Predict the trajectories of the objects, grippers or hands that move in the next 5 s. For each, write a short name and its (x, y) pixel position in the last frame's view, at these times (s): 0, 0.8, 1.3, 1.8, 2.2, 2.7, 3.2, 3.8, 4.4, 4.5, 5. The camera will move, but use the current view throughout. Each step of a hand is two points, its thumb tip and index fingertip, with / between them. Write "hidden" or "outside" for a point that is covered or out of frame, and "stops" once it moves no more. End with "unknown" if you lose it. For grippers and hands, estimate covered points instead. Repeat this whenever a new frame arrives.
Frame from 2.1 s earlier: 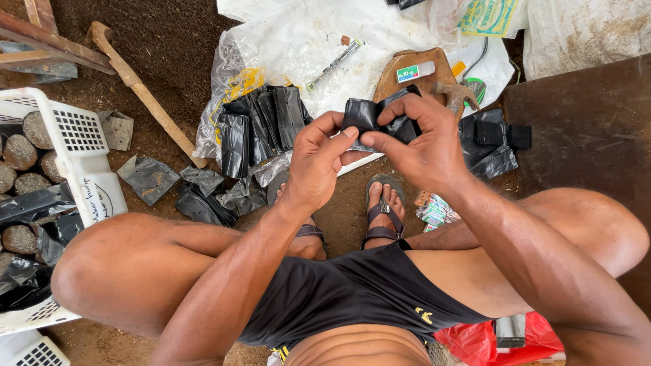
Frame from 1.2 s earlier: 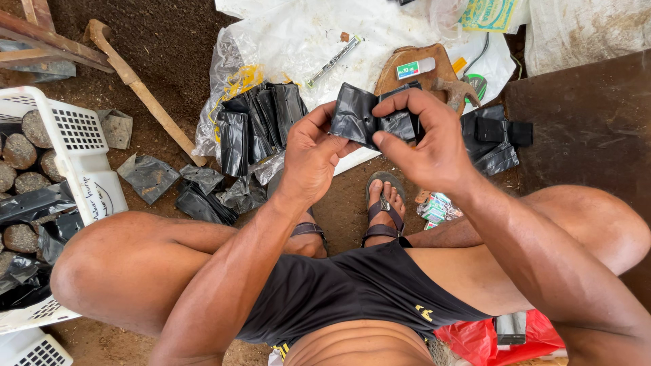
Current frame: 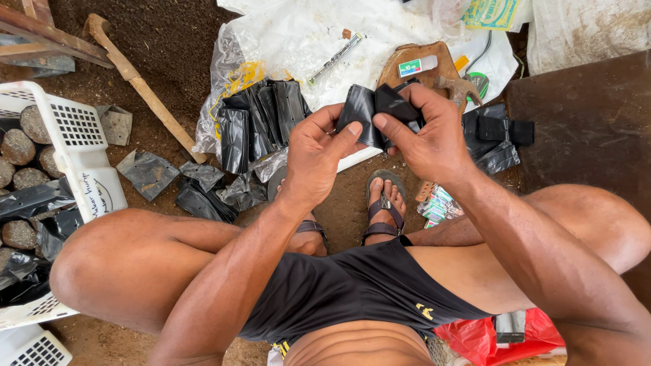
left hand: (356, 126)/(359, 110) (344, 118)/(346, 100) (355, 127)/(358, 110) (357, 128)/(361, 111) (357, 130)/(361, 113) (357, 128)/(362, 111) (352, 126)/(358, 108) (353, 127)/(359, 114) (353, 126)/(360, 114) (350, 125)/(358, 112) (374, 146)/(359, 114)
right hand: (376, 120)/(388, 115) (395, 108)/(385, 91) (379, 121)/(386, 118) (377, 123)/(387, 120) (371, 126)/(387, 121) (378, 120)/(388, 121) (389, 111)/(400, 108) (370, 126)/(381, 121) (375, 123)/(382, 121) (383, 116)/(380, 119) (386, 113)/(383, 121)

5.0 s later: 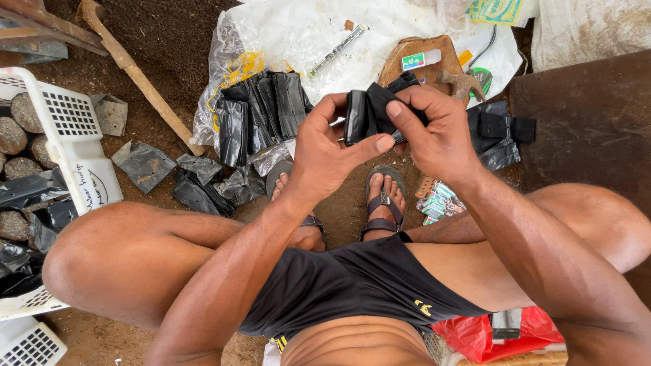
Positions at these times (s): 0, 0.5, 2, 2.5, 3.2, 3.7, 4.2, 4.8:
left hand: (379, 140)/(364, 107) (365, 126)/(366, 109) (359, 122)/(364, 111) (360, 121)/(368, 110) (353, 116)/(358, 102) (357, 120)/(366, 109) stops
right hand: (392, 105)/(388, 114) (379, 116)/(389, 115) (368, 132)/(394, 115) (382, 117)/(394, 119) (400, 106)/(389, 100) (384, 118)/(392, 115) (379, 118)/(391, 117) (388, 117)/(392, 86)

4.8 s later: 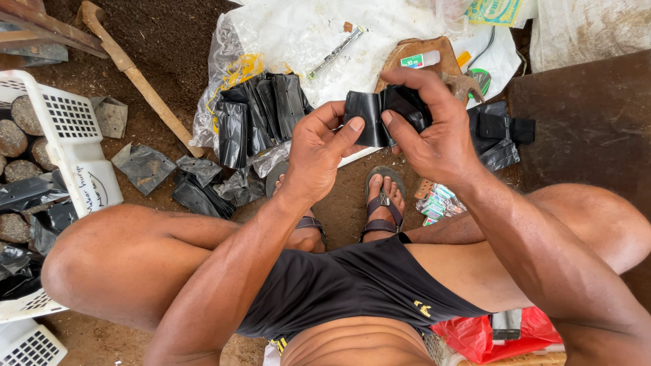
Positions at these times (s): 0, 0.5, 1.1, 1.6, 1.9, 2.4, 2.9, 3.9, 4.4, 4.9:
left hand: (357, 121)/(363, 110) (357, 119)/(362, 106) (352, 114)/(361, 103) (361, 125)/(364, 113) (367, 130)/(367, 113) (360, 123)/(364, 105) (360, 127)/(364, 112) (360, 127)/(363, 111) (356, 123)/(363, 109) (352, 119)/(357, 103)
right hand: (386, 118)/(391, 87) (383, 122)/(385, 110) (380, 122)/(384, 110) (375, 131)/(389, 115) (384, 120)/(392, 117) (393, 110)/(396, 88) (377, 127)/(388, 116) (372, 133)/(388, 119) (387, 117)/(393, 113) (391, 125)/(390, 113)

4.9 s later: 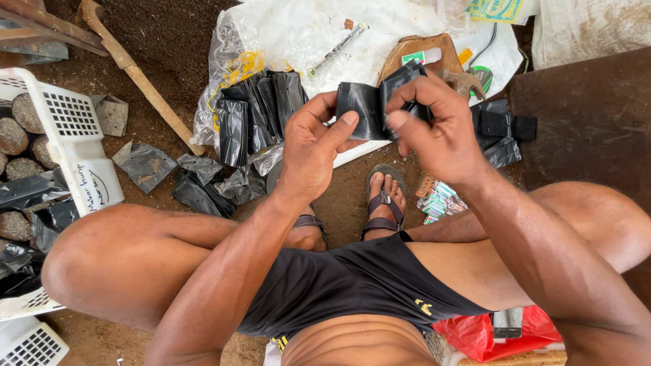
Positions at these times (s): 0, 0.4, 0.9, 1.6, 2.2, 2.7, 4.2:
stack of small black plastic bags: (381, 106) (383, 107) (385, 110) (381, 105) (368, 110) (381, 88) (388, 81)
left hand: (351, 117)/(356, 100) (358, 126)/(363, 106) (357, 123)/(364, 108) (353, 110)/(363, 96) (356, 117)/(358, 109) (368, 97)/(370, 88) (362, 91)/(367, 79)
right hand: (390, 122)/(390, 111) (380, 121)/(390, 116) (380, 122)/(390, 115) (387, 104)/(385, 105) (353, 148)/(381, 112) (378, 100)/(388, 97) (381, 96)/(390, 83)

